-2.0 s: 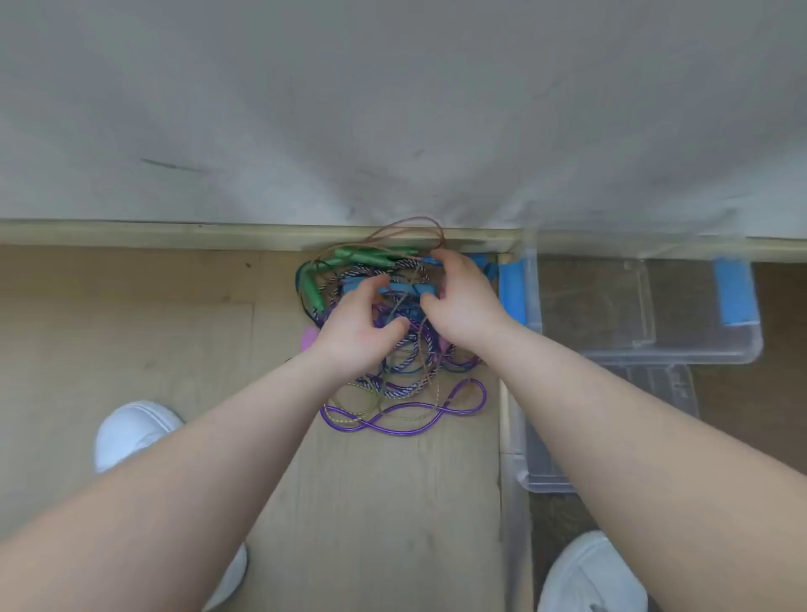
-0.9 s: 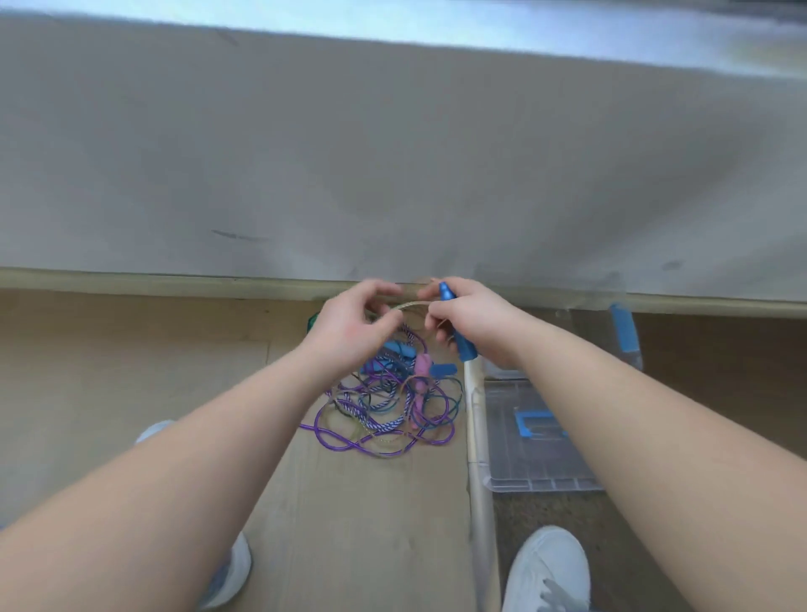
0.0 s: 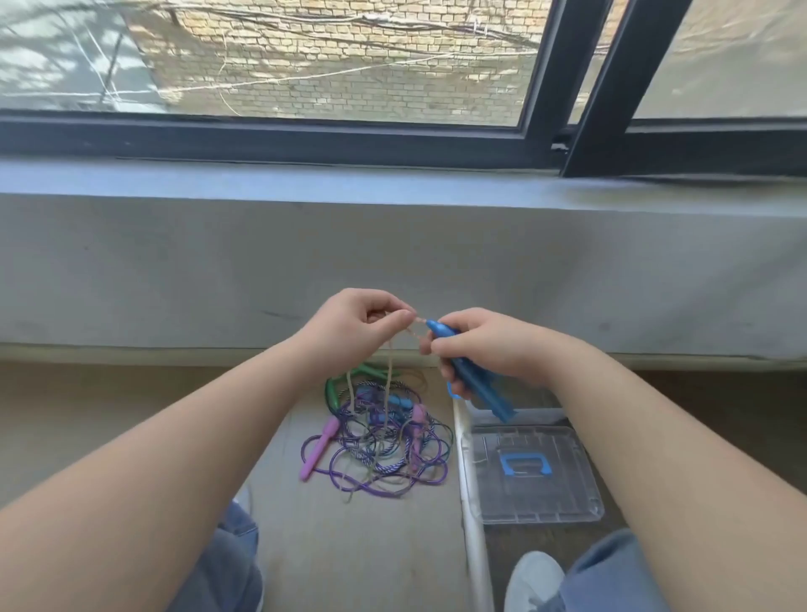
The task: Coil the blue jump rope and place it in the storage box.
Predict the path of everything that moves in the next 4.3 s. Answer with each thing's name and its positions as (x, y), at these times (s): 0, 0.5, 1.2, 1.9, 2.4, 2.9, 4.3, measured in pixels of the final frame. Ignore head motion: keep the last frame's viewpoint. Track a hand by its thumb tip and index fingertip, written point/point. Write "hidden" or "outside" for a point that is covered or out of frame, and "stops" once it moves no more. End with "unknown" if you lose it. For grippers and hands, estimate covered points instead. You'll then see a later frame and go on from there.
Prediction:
blue-handled jump rope with tan cord: (467, 366) (455, 368) (416, 331) (381, 401) (430, 320) (414, 325) (411, 374)
left hand: (411, 309)/(414, 317) (405, 326)/(421, 323) (387, 302)/(400, 322) (418, 378)/(380, 373) (416, 346)/(401, 363) (413, 312)/(386, 339) (437, 328)/(401, 330)
right hand: (431, 348)/(427, 354) (432, 353)/(425, 363) (410, 342)/(420, 355) (392, 413)/(395, 408) (436, 335)/(452, 336) (406, 344)/(416, 347) (421, 396)/(432, 384)

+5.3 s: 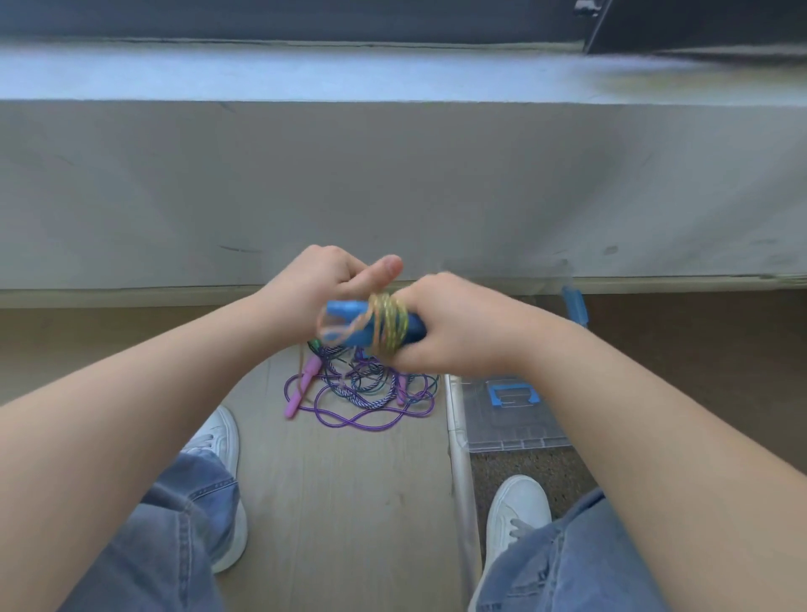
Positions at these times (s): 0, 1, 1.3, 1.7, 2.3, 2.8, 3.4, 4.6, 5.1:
blue-handled jump rope with tan cord: (381, 323) (418, 235) (386, 358) (378, 329) (429, 270) (400, 297) (399, 290) (401, 271) (397, 282)
left hand: (401, 262)/(343, 295) (385, 275)/(383, 312) (411, 302)/(351, 311) (391, 263)/(338, 289) (404, 294)/(401, 313) (397, 256)/(347, 291) (388, 228)/(381, 259) (378, 264)/(381, 235) (372, 261)/(376, 237)
right hand: (390, 355)/(414, 345) (406, 277)/(414, 292) (411, 372)/(424, 364) (389, 367)/(401, 366) (440, 306)/(450, 312) (413, 317)/(424, 308) (376, 295)/(383, 273) (409, 243)/(403, 212) (401, 253)/(390, 242)

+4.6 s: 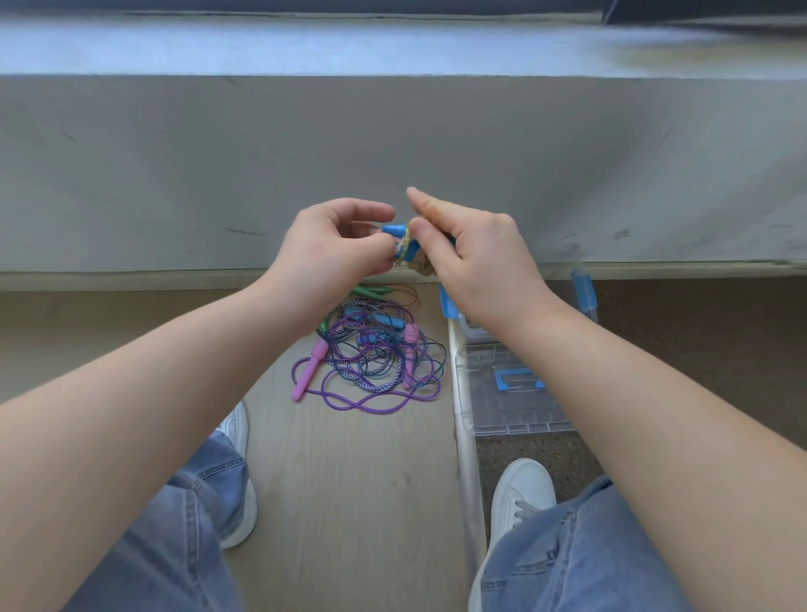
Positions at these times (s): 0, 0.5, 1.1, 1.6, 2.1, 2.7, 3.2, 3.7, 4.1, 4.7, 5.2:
blue-handled jump rope with tan cord: (411, 249) (407, 260) (411, 258) (419, 258) (420, 270) (426, 280) (432, 284) (433, 259) (419, 267) (414, 293) (418, 269)
left hand: (388, 242)/(391, 212) (382, 239)/(386, 214) (389, 223)/(399, 215) (400, 236)/(396, 213) (402, 244)/(406, 220) (412, 235)/(409, 232) (406, 243)/(411, 232) (409, 251)/(409, 259) (396, 266)/(409, 260) (381, 294)/(396, 278) (374, 238)/(385, 249)
right hand: (420, 219)/(413, 188) (411, 230)/(400, 220) (407, 220)/(388, 209) (411, 234)/(406, 238) (402, 246)/(407, 250) (410, 240)/(412, 246) (412, 246)/(423, 245) (406, 254)/(411, 249) (398, 290)/(392, 254) (389, 330)/(388, 290) (382, 291)/(393, 246)

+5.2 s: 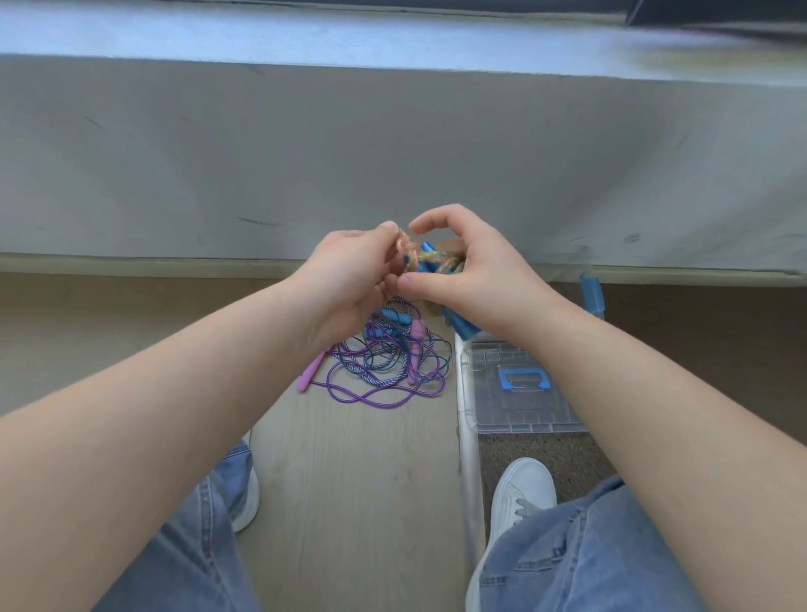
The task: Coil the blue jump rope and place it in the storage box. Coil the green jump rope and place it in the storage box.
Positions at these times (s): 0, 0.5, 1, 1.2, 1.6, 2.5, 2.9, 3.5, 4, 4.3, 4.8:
blue-handled jump rope with tan cord: (436, 262) (448, 274) (451, 265) (457, 280) (476, 325) (514, 298) (524, 301) (511, 296) stops
left hand: (393, 230)/(403, 241) (419, 242)/(428, 224) (406, 243)/(409, 245) (408, 254)/(408, 257) (418, 289)/(420, 289) (482, 309)/(480, 297) (481, 325)/(473, 316) (418, 335)/(422, 328) (392, 336)/(386, 320) (382, 344)/(387, 340) (389, 328)/(384, 294)
right hand: (401, 282)/(412, 238) (441, 244)/(415, 244) (421, 275)/(426, 264) (439, 290)/(435, 281) (449, 325)/(441, 307) (514, 280)/(512, 272) (522, 287)/(534, 289) (457, 317)/(449, 318) (411, 342)/(413, 326) (413, 331)/(422, 323) (405, 311)/(403, 321)

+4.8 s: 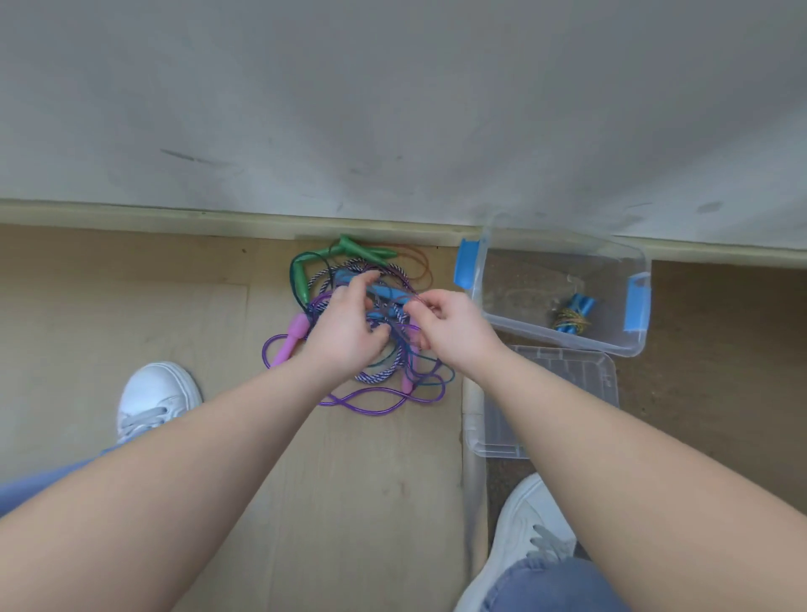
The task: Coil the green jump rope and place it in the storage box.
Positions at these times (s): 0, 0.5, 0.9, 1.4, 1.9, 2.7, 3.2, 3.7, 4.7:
green-handled jump rope with reddish cord: (366, 250) (431, 261) (476, 229) (428, 238) (427, 300) (440, 286) (474, 304) (470, 327) (474, 186)
left hand: (385, 323)/(379, 275) (425, 278)/(413, 268) (592, 350)/(588, 292) (525, 247)/(537, 301) (351, 218)/(357, 204) (531, 364)/(526, 327) (539, 253)/(578, 276) (487, 162)/(540, 280) (455, 156)/(506, 266)
right hand: (408, 302)/(405, 316) (464, 236)/(439, 258) outside (517, 186)/(434, 237) (458, 299)/(449, 365) (564, 132)/(516, 105) (512, 141)/(470, 200) (502, 184)/(459, 218) (461, 202)/(462, 226)

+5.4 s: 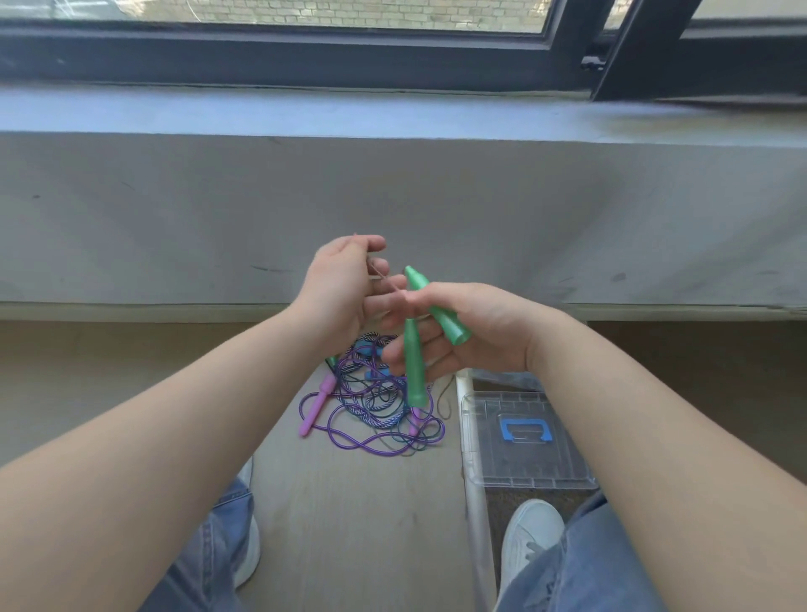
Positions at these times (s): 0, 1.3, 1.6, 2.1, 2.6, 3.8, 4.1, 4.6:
green-handled jump rope with reddish cord: (426, 326) (433, 302) (433, 315) (414, 284) (429, 239) (450, 266) (431, 331) (415, 273)
left hand: (369, 243)/(384, 242) (393, 233)/(411, 246) (408, 250)/(382, 308) (373, 219)/(356, 273) (419, 284)/(417, 314) (440, 325)/(400, 351) (436, 311)/(394, 318) (397, 283)/(381, 328)
right hand: (401, 301)/(384, 328) (415, 313)/(405, 324) (409, 325)/(399, 339) (420, 288)/(413, 315) (426, 254)/(428, 272) (458, 282)/(483, 299) (431, 344)/(444, 345) (423, 291)/(443, 305)

